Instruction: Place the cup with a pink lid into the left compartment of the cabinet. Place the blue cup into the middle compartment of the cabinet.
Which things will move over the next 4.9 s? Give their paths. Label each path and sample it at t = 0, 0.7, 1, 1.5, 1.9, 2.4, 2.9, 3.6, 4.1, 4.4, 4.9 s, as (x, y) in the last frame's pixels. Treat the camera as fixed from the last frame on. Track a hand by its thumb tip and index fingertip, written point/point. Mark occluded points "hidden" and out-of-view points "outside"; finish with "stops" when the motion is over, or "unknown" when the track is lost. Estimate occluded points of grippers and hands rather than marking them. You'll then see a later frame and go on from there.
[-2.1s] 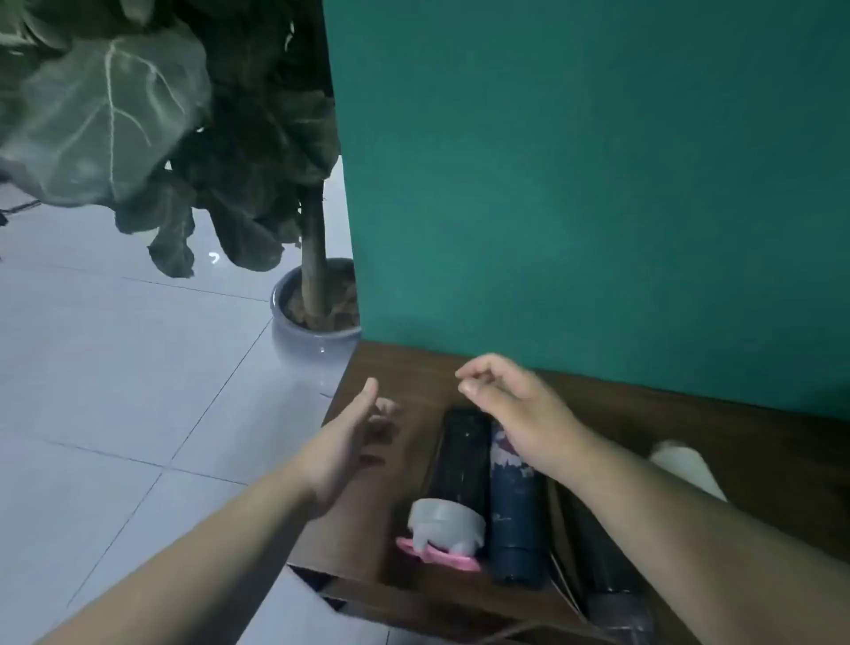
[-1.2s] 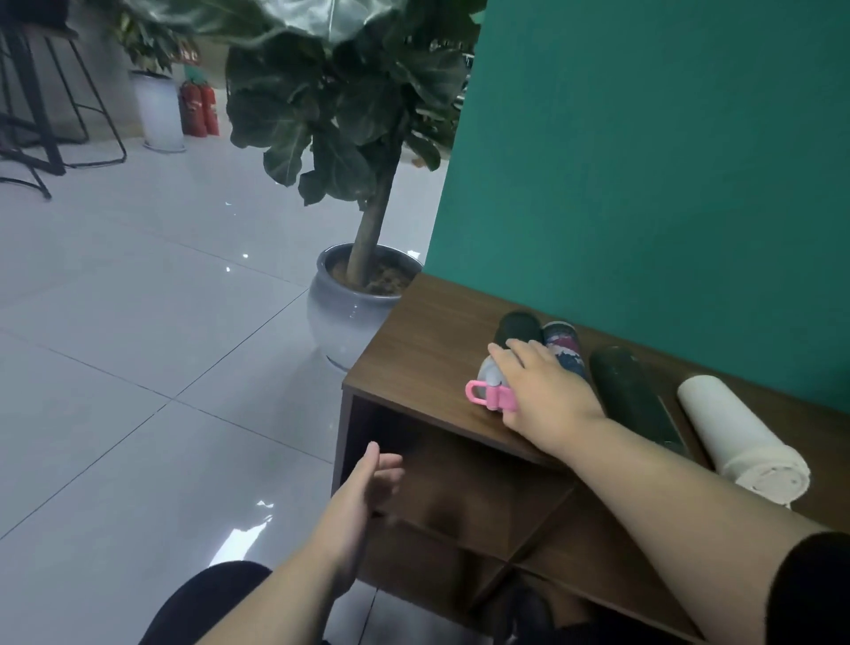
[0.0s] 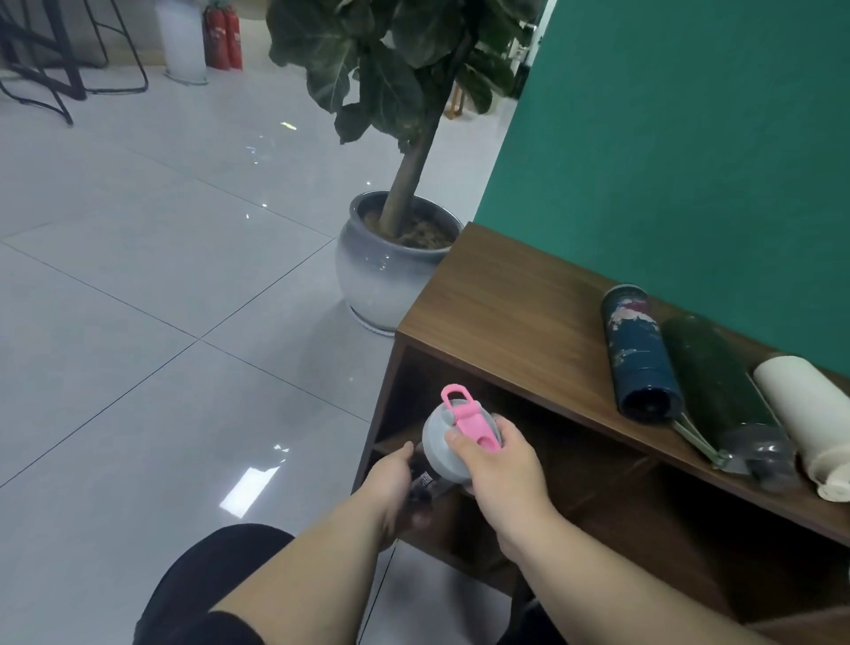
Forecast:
shaker cup with gray and pink lid: (449, 450) (430, 403) stops
blue patterned thermos cup: (639, 354) (639, 354) (639, 354) (639, 354) (639, 354) (627, 346) (612, 470) (537, 480) (536, 456) stops
left hand: (419, 447)/(437, 465) (402, 412)/(404, 418) (400, 413)/(406, 422) (409, 430)/(420, 441) (468, 453)/(475, 465) (484, 458)/(500, 475) (474, 440)/(515, 468) (496, 478)/(505, 500) (507, 459)/(506, 457) (513, 453)/(508, 455) (514, 457)/(507, 456)
right hand: (444, 431)/(466, 418) (428, 383)/(434, 391) (423, 382)/(429, 386) (435, 461)/(463, 418) (610, 423)/(617, 389) (615, 387)/(656, 348) (650, 486)/(686, 409) (520, 480)/(555, 461) (522, 446)/(550, 434) (523, 442)/(547, 436) (528, 433)/(547, 432)

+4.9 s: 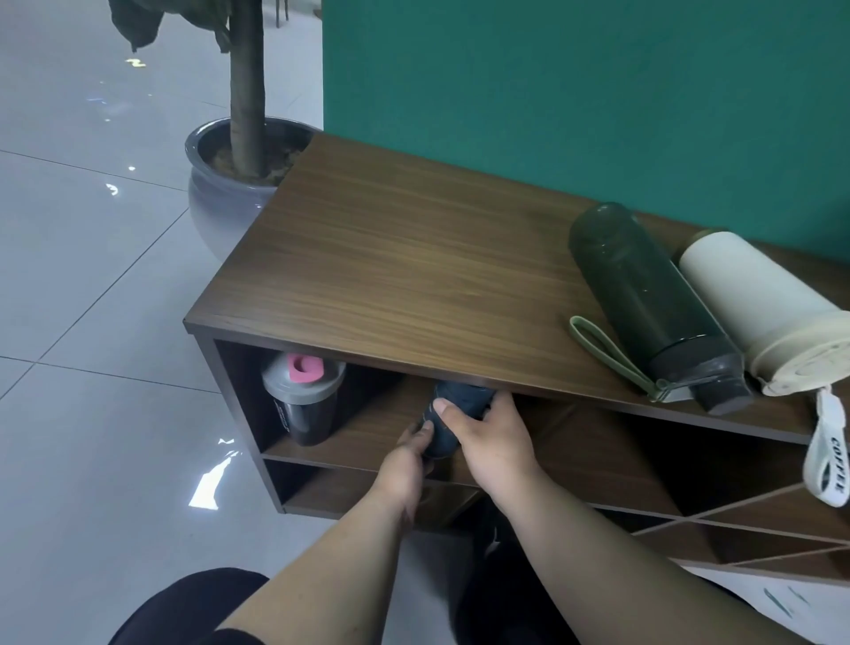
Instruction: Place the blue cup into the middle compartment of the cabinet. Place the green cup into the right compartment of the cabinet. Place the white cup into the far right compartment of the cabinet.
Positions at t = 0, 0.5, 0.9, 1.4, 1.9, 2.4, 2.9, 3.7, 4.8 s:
green bottle with strap: (656, 305) (656, 305) (649, 298) (710, 437) (628, 510) (575, 446) (565, 440) (576, 444) (576, 444)
white coffee cup with strap: (770, 311) (770, 311) (770, 311) (770, 311) (770, 311) (770, 311) (770, 311) (770, 311) (761, 570)
left hand: (431, 424)/(427, 419) (439, 433)/(444, 437) (485, 476)/(493, 488) (484, 465)/(524, 477) (561, 516)/(601, 548) (550, 452)/(558, 462) (546, 430)/(547, 442) (563, 499)/(572, 522) (698, 526)/(692, 541)
right hand: (432, 402)/(460, 389) (459, 472)/(472, 429) (659, 370)/(751, 317) outside (679, 561)/(729, 506) (599, 450)/(626, 424) (588, 426)/(597, 424) (774, 470)/(780, 443) outside

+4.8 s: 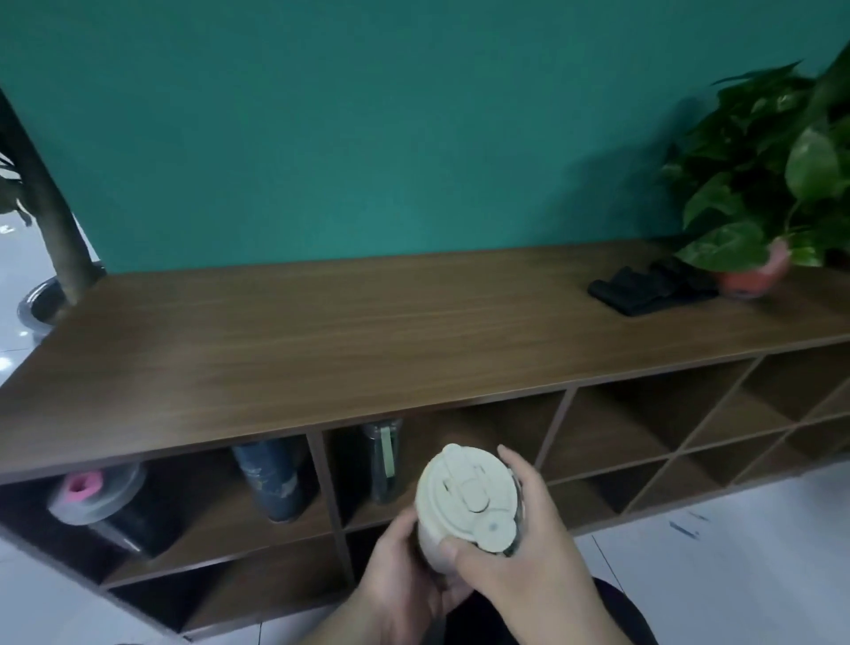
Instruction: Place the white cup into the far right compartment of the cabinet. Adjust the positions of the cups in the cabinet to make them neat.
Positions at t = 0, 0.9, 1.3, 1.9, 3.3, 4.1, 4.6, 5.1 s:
white coffee cup with strap: (462, 512) (474, 449) stops
left hand: (439, 495)/(467, 509) (452, 426)/(471, 446) (453, 424)/(470, 443) (459, 427)/(462, 411) (339, 442)/(346, 426) (334, 469)/(352, 462) (184, 474)/(212, 457) (202, 454)/(239, 449)
right hand: (437, 566)/(478, 456) (465, 429)/(483, 410) (465, 427)/(484, 409) (486, 449)/(485, 397) (402, 469)/(392, 422) (397, 492)/(402, 457) (254, 519)/(288, 445) (246, 502)/(255, 453)

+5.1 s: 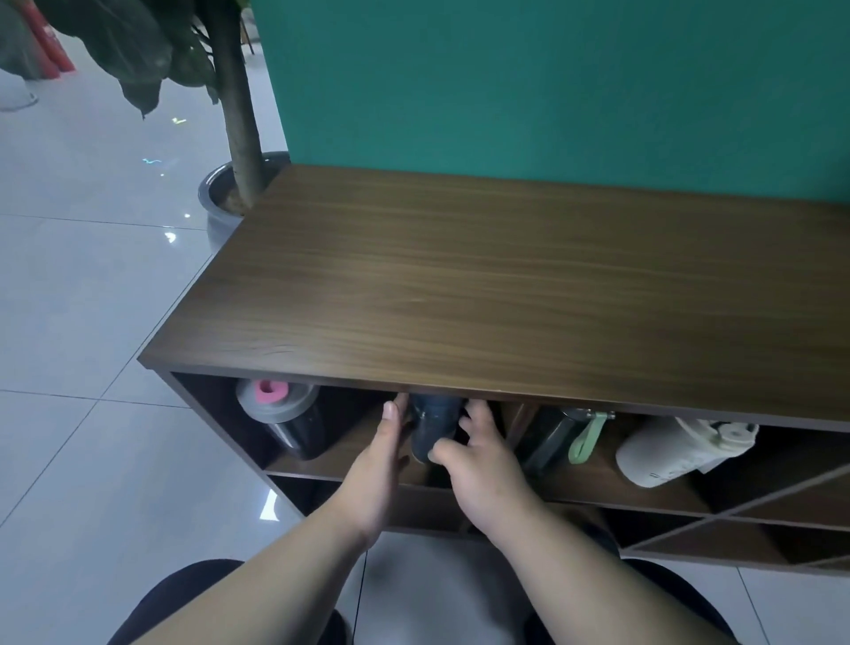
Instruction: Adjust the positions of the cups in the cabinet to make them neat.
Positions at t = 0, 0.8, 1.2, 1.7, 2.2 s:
shaker cup with gray and pink lid: (286, 416) (288, 413) (284, 414) (275, 412) (264, 419)
left hand: (395, 391)/(413, 386) (214, 408)/(251, 390) (227, 403)/(271, 382) (237, 403)/(282, 388) (242, 419)/(289, 421)
right hand: (431, 455)/(434, 398) (287, 443)/(288, 392) (269, 453)/(268, 389) (264, 454)/(284, 371) (292, 487)/(332, 416)

